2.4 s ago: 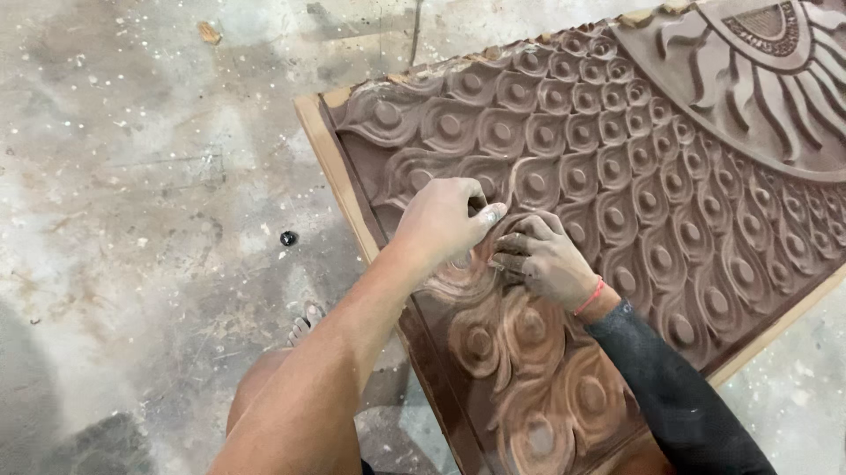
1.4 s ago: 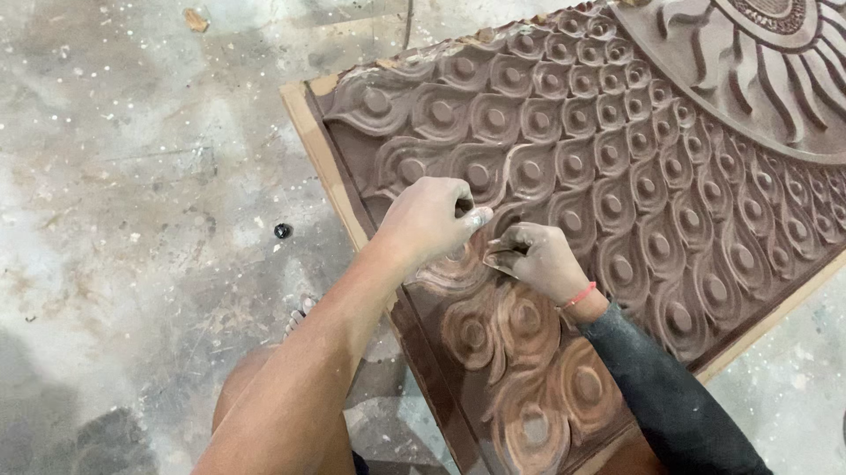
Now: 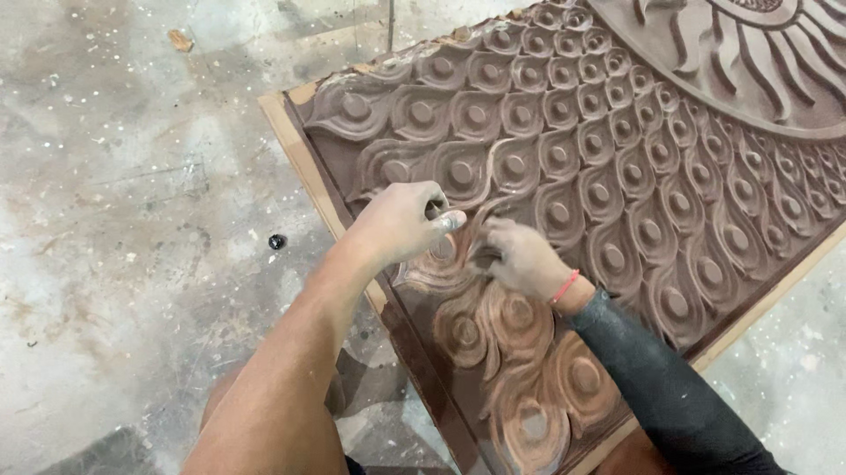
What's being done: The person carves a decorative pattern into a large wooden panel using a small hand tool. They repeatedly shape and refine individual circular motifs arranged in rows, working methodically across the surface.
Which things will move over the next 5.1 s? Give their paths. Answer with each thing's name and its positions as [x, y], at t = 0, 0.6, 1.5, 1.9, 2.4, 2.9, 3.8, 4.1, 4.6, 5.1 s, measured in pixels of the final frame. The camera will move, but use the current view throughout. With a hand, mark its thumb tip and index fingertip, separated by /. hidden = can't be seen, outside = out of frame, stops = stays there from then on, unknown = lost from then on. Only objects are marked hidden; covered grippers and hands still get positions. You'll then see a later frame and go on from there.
small folded piece of sandpaper: [481, 261] [471, 260] [424, 269] [548, 269] [580, 299] [442, 223] [482, 233] [482, 230] [483, 225] [487, 225]
left hand: [462, 220]/[435, 215] [468, 222]/[442, 214] [479, 223]/[458, 215] [525, 201]/[504, 206] [559, 280]/[567, 274] [444, 218]/[430, 218] [483, 232]/[470, 230] [482, 226]/[470, 223] [478, 220]/[466, 218] [490, 218]/[479, 217]
right hand: [471, 267]/[477, 247] [473, 267]/[469, 251] [429, 275]/[421, 255] [556, 255]/[555, 254] [611, 289]/[606, 286] [673, 256]/[670, 256] [656, 273]/[649, 271] [694, 276]/[694, 269] [696, 293]/[696, 284] [690, 297]/[683, 288]

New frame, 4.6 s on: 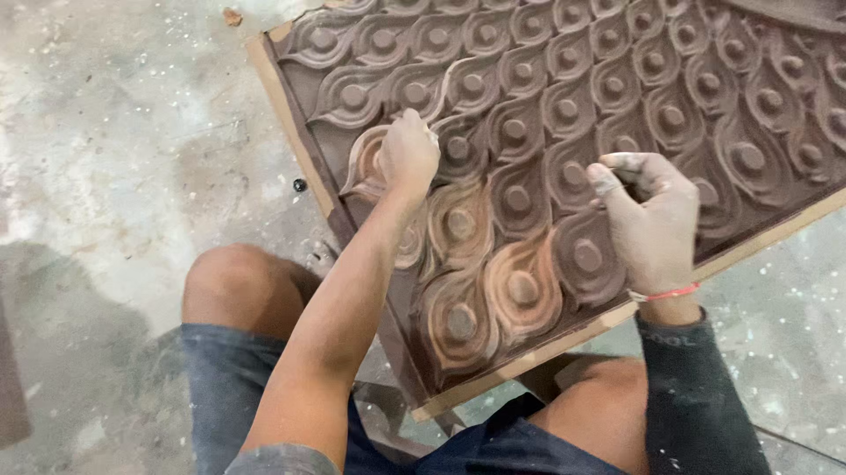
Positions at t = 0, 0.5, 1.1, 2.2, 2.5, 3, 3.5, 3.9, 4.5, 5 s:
small folded piece of sandpaper: [434, 136] [432, 132] [455, 111] [467, 108] [428, 141] [430, 145] [433, 149] [430, 125] [446, 115] [438, 131]
left hand: [428, 130]/[416, 129] [433, 125]/[422, 124] [459, 109]/[453, 102] [469, 107]/[463, 101] [431, 139]/[420, 139] [423, 141]/[420, 140] [430, 153]/[422, 151] [432, 130]/[425, 128] [453, 115]/[444, 108] [447, 127]/[438, 124]
right hand: [595, 169]/[602, 161] [583, 171]/[586, 166] [543, 187]/[550, 181] [427, 357]/[417, 333] [417, 374]/[420, 328] [417, 374]/[423, 331] [423, 367]/[428, 321] [419, 372]/[422, 326] [429, 359]/[424, 326] [424, 372]/[428, 323]

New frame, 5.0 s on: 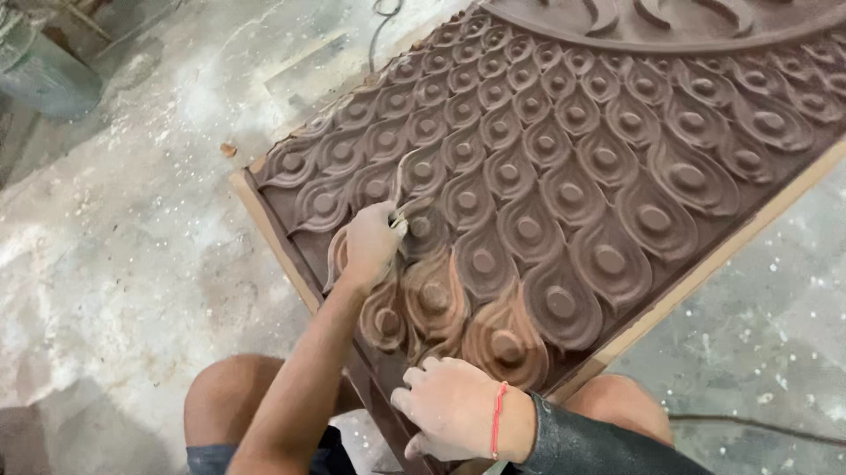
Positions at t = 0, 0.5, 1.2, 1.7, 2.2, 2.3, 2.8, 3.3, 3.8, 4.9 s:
small folded piece of sandpaper: [399, 222] [423, 205] [413, 207] [432, 203] [408, 200] [410, 203] [417, 199] [413, 230] [409, 260] [398, 247]
left hand: [406, 217]/[398, 216] [422, 209]/[417, 208] [418, 208]/[410, 205] [425, 194]/[418, 190] [412, 204]/[400, 197] [412, 196]/[403, 188] [416, 197]/[404, 191] [411, 226]/[402, 225] [405, 231]/[400, 231] [401, 219]/[388, 222]
right hand: [415, 456]/[413, 404] [410, 459]/[410, 408] [415, 460]/[408, 410] [418, 446]/[412, 402] [414, 443]/[410, 392] [416, 443]/[410, 392] [421, 438]/[417, 390] [420, 439]/[419, 393] [419, 444]/[418, 394] [429, 444]/[422, 393]

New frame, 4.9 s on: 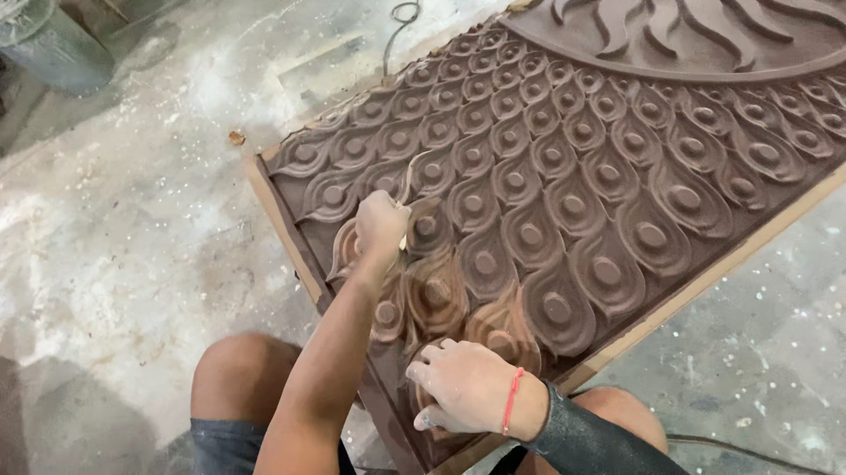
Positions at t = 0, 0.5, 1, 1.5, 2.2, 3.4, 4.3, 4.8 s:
small folded piece of sandpaper: [403, 240] [407, 250] [407, 258] [456, 218] [448, 221] [457, 207] [437, 237] [441, 242]
left hand: [408, 213]/[394, 214] [413, 218]/[400, 215] [420, 232]/[416, 236] [427, 226]/[428, 232] [352, 189]/[351, 196] [347, 187]/[350, 197] [358, 191]/[361, 199] [364, 195]/[366, 203]
right hand: [423, 431]/[418, 381] [421, 419]/[417, 374] [429, 279]/[440, 258] [457, 229]/[451, 207] [438, 219]/[455, 228] [453, 207]/[464, 207] [436, 232]/[448, 233] [440, 237]/[454, 239]

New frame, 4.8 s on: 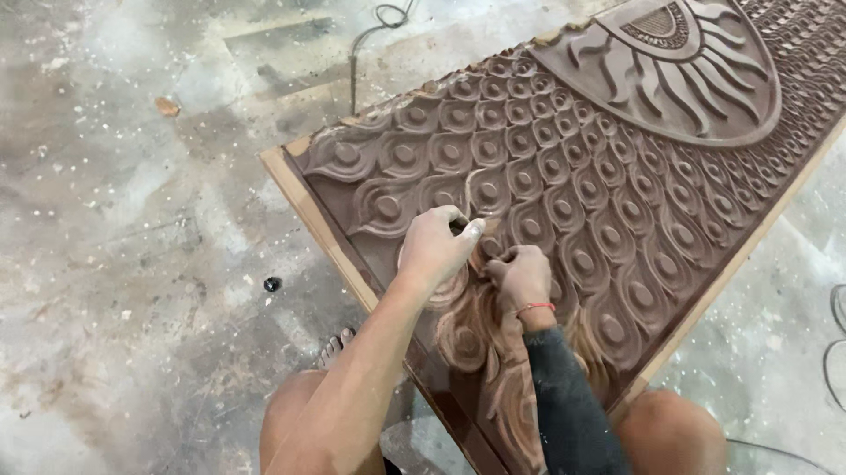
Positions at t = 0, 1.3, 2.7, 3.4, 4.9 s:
small folded piece of sandpaper: [490, 268] [506, 230] [514, 222] [516, 238] [515, 253]
left hand: [479, 224]/[461, 229] [484, 228]/[467, 234] [467, 202]/[452, 218] [469, 206]/[454, 218] [479, 220]/[461, 230]
right hand: [493, 264]/[502, 265] [498, 234]/[511, 235] [509, 215]/[515, 224] [511, 233]/[520, 236] [508, 258]/[522, 259]

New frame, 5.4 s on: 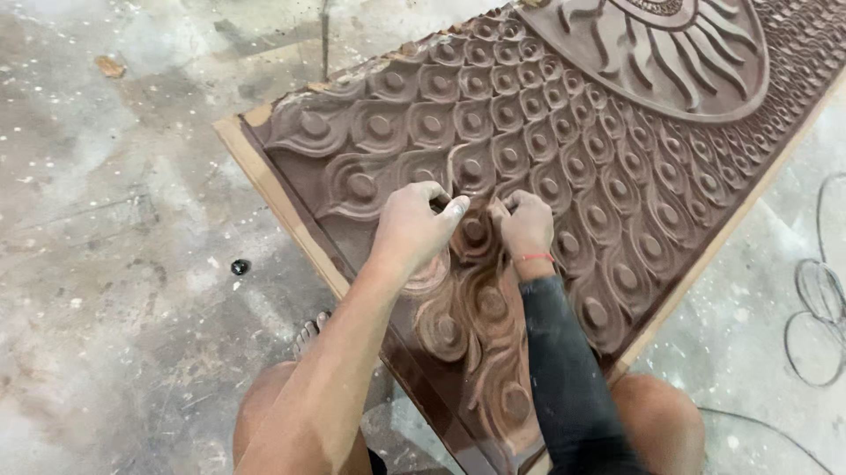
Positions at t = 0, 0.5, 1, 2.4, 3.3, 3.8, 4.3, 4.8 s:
small folded piece of sandpaper: [500, 207] [485, 265] [482, 251] [475, 252] [490, 253] [495, 242] [487, 211] [500, 223]
left hand: [467, 199]/[447, 205] [471, 200]/[454, 206] [474, 201]/[457, 207] [477, 215]/[457, 220] [457, 208]/[435, 212] [466, 209]/[445, 216] stops
right hand: [494, 211]/[509, 215] [488, 251]/[502, 250] [477, 254]/[499, 252] [466, 259]/[475, 247] [492, 252]/[501, 243] [488, 240]/[495, 233] [481, 212]/[492, 213] [486, 221]/[501, 226]

